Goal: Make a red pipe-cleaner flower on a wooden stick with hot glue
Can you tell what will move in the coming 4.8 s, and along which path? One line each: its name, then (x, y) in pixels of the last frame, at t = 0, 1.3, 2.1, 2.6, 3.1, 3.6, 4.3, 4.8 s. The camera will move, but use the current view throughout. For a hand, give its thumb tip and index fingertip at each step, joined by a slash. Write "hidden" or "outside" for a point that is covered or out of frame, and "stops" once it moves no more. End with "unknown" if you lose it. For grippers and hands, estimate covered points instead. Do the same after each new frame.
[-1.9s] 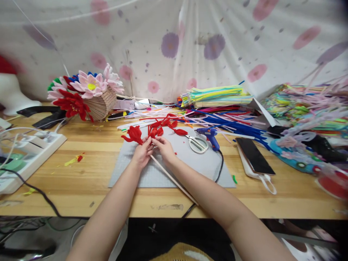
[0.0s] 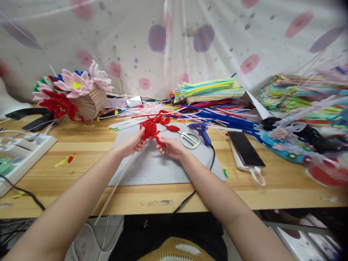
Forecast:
red pipe-cleaner flower on wooden stick: (148, 130) (153, 132) (155, 134) (156, 134) (155, 132) (133, 116) (122, 120) (123, 121)
left hand: (122, 125)/(123, 135) (126, 129)/(125, 138) (130, 137)/(126, 138) (128, 137)/(125, 138) (126, 137)/(124, 137) (109, 121)/(111, 125) (103, 124)/(105, 124) (104, 125)/(107, 125)
right hand: (133, 139)/(132, 139) (134, 139)/(133, 142) (134, 139)/(132, 141) (134, 140)/(133, 142) (133, 138)/(131, 140) (136, 112)/(137, 115) (164, 96)/(164, 96) (162, 97)/(163, 97)

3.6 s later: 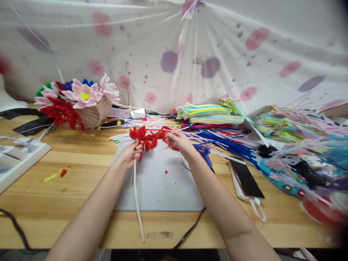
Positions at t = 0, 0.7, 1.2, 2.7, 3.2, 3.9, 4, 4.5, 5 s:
red pipe-cleaner flower on wooden stick: (138, 135) (126, 135) (126, 136) (143, 144) (150, 146) (149, 150) (149, 150) (150, 149) (154, 151)
left hand: (114, 137)/(115, 142) (106, 137)/(108, 138) (107, 138)/(110, 139) (117, 143)/(115, 150) (121, 150)/(116, 152) (122, 155)/(117, 158) (122, 156)/(118, 157) (119, 148)/(119, 155) (130, 152)/(127, 158)
right hand: (143, 132)/(143, 135) (168, 116)/(169, 116) (166, 116)/(168, 117) (140, 146)/(140, 150) (128, 160)/(130, 151) (131, 154)/(131, 150) (130, 157)/(130, 150) (133, 155)/(134, 149) (131, 155)/(133, 150)

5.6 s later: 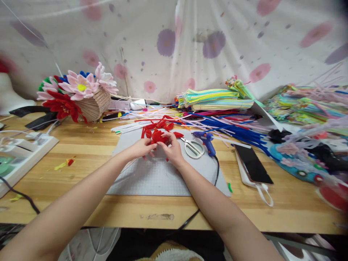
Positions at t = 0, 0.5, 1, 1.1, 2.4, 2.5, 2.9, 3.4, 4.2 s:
red pipe-cleaner flower on wooden stick: (158, 138) (154, 136) (150, 135) (149, 135) (150, 130) (150, 131) (149, 134) (145, 134) (130, 130)
left hand: (135, 145)/(132, 146) (126, 143)/(123, 147) (121, 141)/(115, 142) (120, 139)/(113, 140) (126, 135)/(124, 139) (128, 136)/(126, 140) (125, 136)/(128, 139) (119, 137)/(121, 140) (106, 131)/(108, 134)
right hand: (134, 140)/(137, 135) (132, 142)/(136, 137) (133, 141)/(132, 139) (131, 143)/(131, 140) (139, 138)/(139, 140) (139, 139)/(139, 141) (142, 136)/(141, 138) (141, 136)/(140, 139) (142, 158)/(144, 158)

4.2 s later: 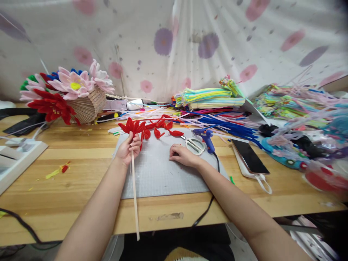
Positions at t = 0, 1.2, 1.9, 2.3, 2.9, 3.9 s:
red pipe-cleaner flower on wooden stick: (132, 129) (134, 127) (153, 140) (156, 145) (155, 146) (158, 144)
left hand: (107, 131)/(110, 134) (108, 130)/(113, 135) (122, 147)/(125, 144) (123, 148)/(126, 146) (124, 150)/(124, 149) (124, 147)/(121, 148)
right hand: (145, 157)/(147, 157) (128, 142)/(127, 143) (135, 143)/(134, 142) (136, 150)/(129, 146) (136, 149)/(129, 147) (139, 147)/(133, 143)

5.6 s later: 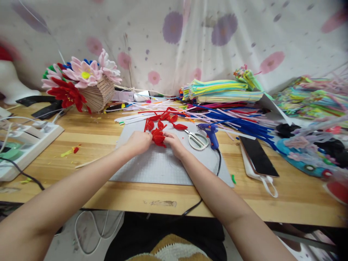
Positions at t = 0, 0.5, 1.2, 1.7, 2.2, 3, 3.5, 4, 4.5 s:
red pipe-cleaner flower on wooden stick: (158, 137) (158, 130) (162, 133) (161, 134) (162, 132) (156, 125) (130, 119) stops
left hand: (128, 140)/(123, 140) (132, 137)/(128, 140) (135, 136)/(137, 141) (138, 135)/(139, 142) (137, 131)/(139, 137) (128, 127)/(132, 128) (103, 117)/(112, 119) (109, 119)/(110, 123) (107, 119)/(108, 123)
right hand: (139, 139)/(133, 136) (147, 125)/(143, 122) (141, 129)/(138, 126) (140, 129)/(138, 131) (141, 128)/(139, 130) (141, 129)/(140, 125) (150, 125)/(150, 129) (135, 129)/(136, 127) (146, 119)/(149, 114)

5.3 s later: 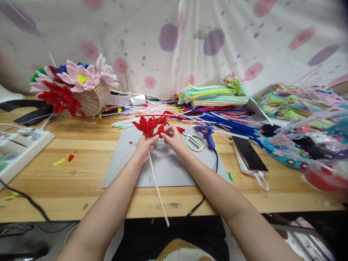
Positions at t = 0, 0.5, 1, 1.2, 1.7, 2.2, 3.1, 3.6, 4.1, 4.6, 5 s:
red pipe-cleaner flower on wooden stick: (146, 127) (142, 127) (140, 127) (141, 126) (138, 128) (143, 128) stops
blue hot glue gun: (206, 133) (206, 133) (206, 133) (207, 132) (198, 132) (184, 137) stops
red pipe-cleaner petal: (160, 132) (152, 135) (150, 135) (150, 135) (150, 137) (153, 138) stops
left hand: (135, 134)/(130, 132) (130, 132)/(127, 131) (126, 131)/(125, 131) (127, 131)/(127, 132) (128, 134)/(124, 132) (133, 135)/(129, 133) stops
right hand: (136, 131)/(142, 130) (157, 143)/(154, 140) unknown

